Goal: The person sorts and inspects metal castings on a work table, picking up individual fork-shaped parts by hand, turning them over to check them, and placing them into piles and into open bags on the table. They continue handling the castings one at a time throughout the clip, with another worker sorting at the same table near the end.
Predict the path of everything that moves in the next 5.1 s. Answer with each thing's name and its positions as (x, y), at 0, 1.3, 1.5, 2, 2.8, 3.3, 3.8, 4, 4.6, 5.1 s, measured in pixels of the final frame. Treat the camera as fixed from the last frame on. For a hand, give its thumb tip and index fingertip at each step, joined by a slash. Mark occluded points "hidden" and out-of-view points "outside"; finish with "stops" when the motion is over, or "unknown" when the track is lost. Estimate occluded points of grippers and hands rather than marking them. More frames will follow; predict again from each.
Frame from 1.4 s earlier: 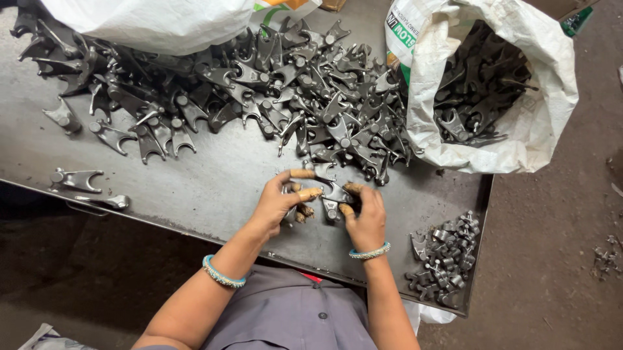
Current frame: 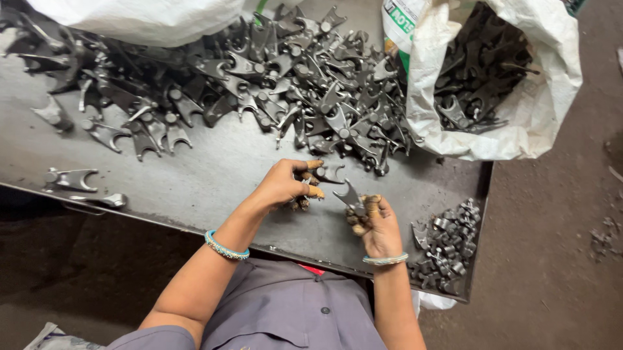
bunch of grey metal fork castings: (301, 190) (337, 174) (462, 92) hidden hidden hidden hidden hidden hidden hidden
grey metal fork casting: (350, 198) (343, 166) (470, 84) hidden hidden hidden hidden hidden hidden hidden
grey metal fork casting: (330, 174) (391, 194) (480, 135) hidden hidden hidden hidden hidden hidden hidden
grey metal fork casting: hidden hidden hidden hidden (341, 206) (285, 186) (313, 202) (297, 214) (315, 218) (279, 195)
grey metal fork casting: hidden hidden hidden hidden hidden (326, 196) (346, 211) (308, 202) (316, 205) (284, 184)
grey metal fork casting: hidden hidden hidden hidden hidden hidden hidden hidden (371, 212) (282, 176)
left hand: (320, 196)/(322, 166) (334, 142)/(353, 149) (454, 56)/(457, 50) (333, 126)/(341, 114) (318, 186)/(329, 184) (309, 186)/(305, 174) (319, 187)/(331, 196) (306, 181)/(320, 190) (333, 206)/(338, 198) (273, 170)/(293, 165)
right hand: (369, 201)/(363, 200) (399, 186)/(399, 174) (487, 135)/(503, 128) (346, 153)/(351, 128) (354, 212)/(364, 204) (338, 208)/(341, 193) (358, 207)/(358, 194) (337, 188)/(345, 169) (383, 210)/(383, 201) (332, 206)/(341, 196)

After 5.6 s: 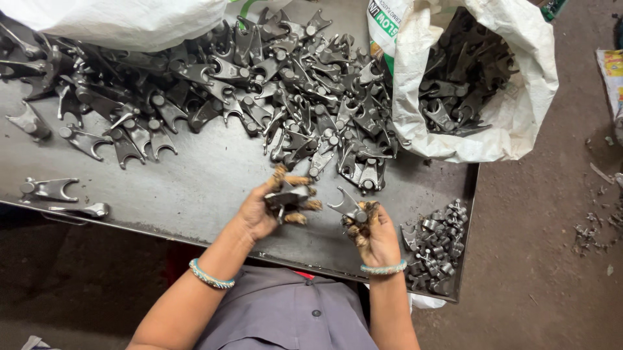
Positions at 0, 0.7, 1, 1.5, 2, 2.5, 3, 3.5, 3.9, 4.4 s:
grey metal fork casting: (283, 207) (431, 112) hidden hidden hidden hidden hidden hidden hidden hidden
grey metal fork casting: (290, 199) (438, 108) hidden hidden hidden hidden hidden hidden hidden hidden
grey metal fork casting: (288, 194) (436, 98) hidden hidden hidden hidden hidden hidden hidden hidden
grey metal fork casting: (349, 207) (370, 185) (346, 208) (344, 219) (354, 219) (448, 332) hidden hidden hidden hidden
grey metal fork casting: hidden hidden hidden (361, 178) (361, 178) (361, 178) (361, 178) (328, 197) (320, 194) (320, 194)
grey metal fork casting: hidden hidden hidden hidden hidden (375, 176) (375, 176) (356, 200) (358, 207) (334, 193)
grey metal fork casting: hidden hidden hidden hidden hidden hidden hidden (309, 194) (301, 195) (281, 203)
left hand: (276, 172)/(307, 179) (412, 78)/(437, 87) (409, 128)/(416, 117) (324, 203)/(326, 189) (343, 205)/(348, 200) (344, 179)/(358, 153) (331, 172)/(343, 161) (307, 216)/(319, 183) (307, 213)/(310, 189) (280, 170)/(300, 182)
right hand: (370, 207)/(362, 205) (349, 205)/(365, 188) (342, 220)/(358, 210) (339, 231)/(365, 215) (370, 229)/(361, 221) (437, 339)/(452, 331) (371, 203)/(400, 177) (354, 215)/(371, 197) (377, 211)/(364, 201) (324, 199)/(339, 180)

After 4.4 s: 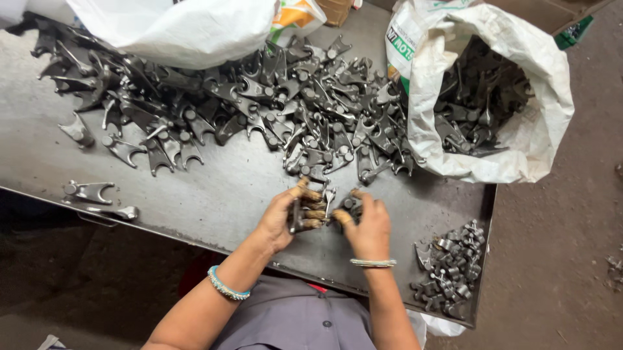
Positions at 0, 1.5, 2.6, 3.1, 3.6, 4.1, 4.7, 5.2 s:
grey metal fork casting: (329, 201) (344, 181) (309, 199) (324, 195) (461, 105) hidden hidden hidden
grey metal fork casting: (349, 208) (313, 196) (308, 207) (320, 205) (449, 116) hidden hidden hidden
grey metal fork casting: (296, 215) (306, 202) (303, 213) (315, 210) (444, 122) hidden hidden hidden
grey metal fork casting: hidden hidden (368, 202) (370, 209) (451, 165) (458, 146) hidden hidden
left hand: (297, 183)/(316, 195) (306, 165)/(328, 167) (304, 176)/(328, 172) (320, 173)/(334, 169) (470, 86)/(459, 68) (322, 134)/(318, 109) (280, 154)/(269, 96) (307, 199)/(305, 159)
right hand: (339, 214)/(354, 195) (374, 184)/(361, 180) (369, 207)/(377, 193) (380, 202)/(371, 189) (452, 175)/(464, 152) (459, 155)/(480, 136) (299, 116)/(316, 75) (347, 179)/(342, 167)

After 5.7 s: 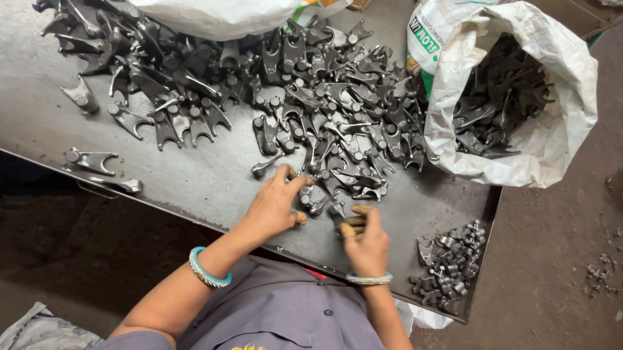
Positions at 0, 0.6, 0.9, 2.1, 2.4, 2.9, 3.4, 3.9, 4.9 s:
grey metal fork casting: (339, 215) (375, 221) (368, 218) (315, 207) (315, 212) (311, 211) (311, 206) (313, 211) (308, 212)
grey metal fork casting: (316, 203) (328, 199) (327, 210) (327, 208) (325, 211) (321, 207) (320, 209) (321, 216) (316, 219)
grey metal fork casting: hidden hidden hidden (394, 211) (382, 205) (314, 202) (320, 198) (319, 203) (313, 205)
grey metal fork casting: hidden hidden hidden hidden hidden (367, 196) (375, 213) (317, 200) (311, 203)
grey metal fork casting: hidden hidden hidden hidden hidden hidden (367, 185) (365, 194) (373, 215)
left hand: (302, 217)/(310, 181) (331, 209)/(326, 192) (336, 207)/(342, 207) (318, 187)/(331, 196) (326, 189)/(341, 201) (315, 180)/(335, 193) (315, 179)/(335, 185) (314, 184)/(336, 188) (307, 179)/(340, 189)
right hand: (343, 226)/(356, 208) (364, 227)/(380, 214) (387, 223)/(384, 201) (409, 211)/(398, 203) (399, 209)/(386, 205) (363, 209)/(381, 190) (387, 226)/(386, 217) (368, 203)/(372, 181) (398, 217)/(384, 216)

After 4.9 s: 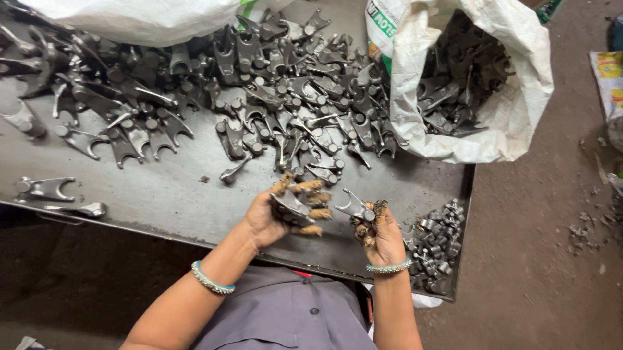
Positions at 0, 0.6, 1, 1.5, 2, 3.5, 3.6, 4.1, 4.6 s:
grey metal fork casting: (288, 213) (272, 212) (296, 204) hidden hidden hidden hidden hidden hidden
grey metal fork casting: (297, 219) (283, 218) (306, 211) hidden hidden hidden hidden hidden hidden
grey metal fork casting: (293, 205) (275, 205) (297, 197) hidden hidden hidden hidden hidden hidden
grey metal fork casting: (290, 203) (272, 202) (294, 194) hidden hidden hidden hidden hidden hidden
grey metal fork casting: (355, 207) (290, 191) (316, 185) (461, 81) hidden hidden hidden hidden hidden
grey metal fork casting: hidden (336, 193) (369, 201) (451, 126) hidden hidden hidden hidden hidden
grey metal fork casting: hidden hidden hidden hidden (293, 192) (295, 226) (296, 227) (291, 228) (284, 219)
grey metal fork casting: hidden hidden hidden hidden (333, 178) (364, 203) (366, 204) (299, 214) (294, 210)
left hand: (283, 179)/(318, 185) (268, 179)/(300, 184) (293, 168)/(324, 170) (434, 101)/(436, 75) (293, 217)/(292, 171) (307, 193)/(322, 193) (308, 194)/(325, 195) (294, 187)/(313, 200) (285, 184)/(306, 190)
right hand: (380, 206)/(366, 206) (335, 209)/(345, 200) (390, 210)/(380, 204) (424, 129)/(442, 116) (337, 188)/(352, 169) (377, 216)/(376, 208) (384, 216)/(376, 208) (332, 189)/(340, 175) (351, 202)/(363, 183)

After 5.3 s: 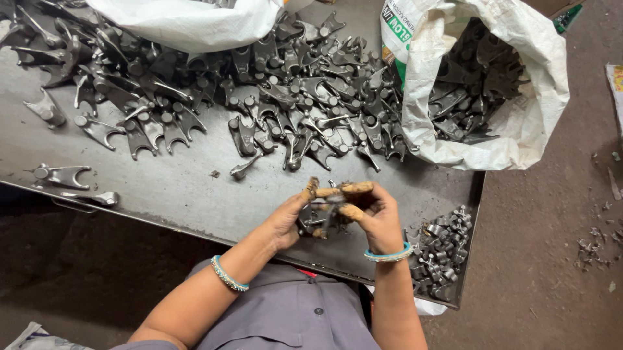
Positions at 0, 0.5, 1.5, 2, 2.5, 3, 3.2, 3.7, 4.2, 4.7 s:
grey metal fork casting: (308, 226) (284, 207) (468, 101) hidden hidden hidden hidden hidden hidden hidden
grey metal fork casting: (313, 218) (298, 196) (478, 96) hidden hidden hidden hidden hidden hidden hidden
grey metal fork casting: (331, 207) (289, 204) (490, 84) hidden hidden hidden hidden hidden hidden hidden
grey metal fork casting: hidden (348, 199) (388, 211) (469, 342) hidden hidden hidden hidden hidden hidden
grey metal fork casting: (244, 166) (244, 166) (244, 166) (244, 166) (241, 170) (252, 184) (268, 189) (320, 196) (320, 196) hidden
grey metal fork casting: hidden hidden hidden (322, 156) (322, 156) (322, 156) (326, 161) (356, 204) (366, 202) (346, 194)
left hand: (310, 187)/(333, 193) (284, 174)/(301, 177) (473, 72)/(465, 59) (266, 141)/(261, 97) (256, 174)/(257, 104) (240, 208)/(259, 142) (264, 208)/(265, 145) (312, 206)/(311, 157) (297, 196)/(293, 161) (307, 179)/(322, 181)
right hand: (349, 206)/(354, 189) (353, 201)/(361, 196) (412, 220)/(404, 217) (470, 327)/(469, 329) unknown

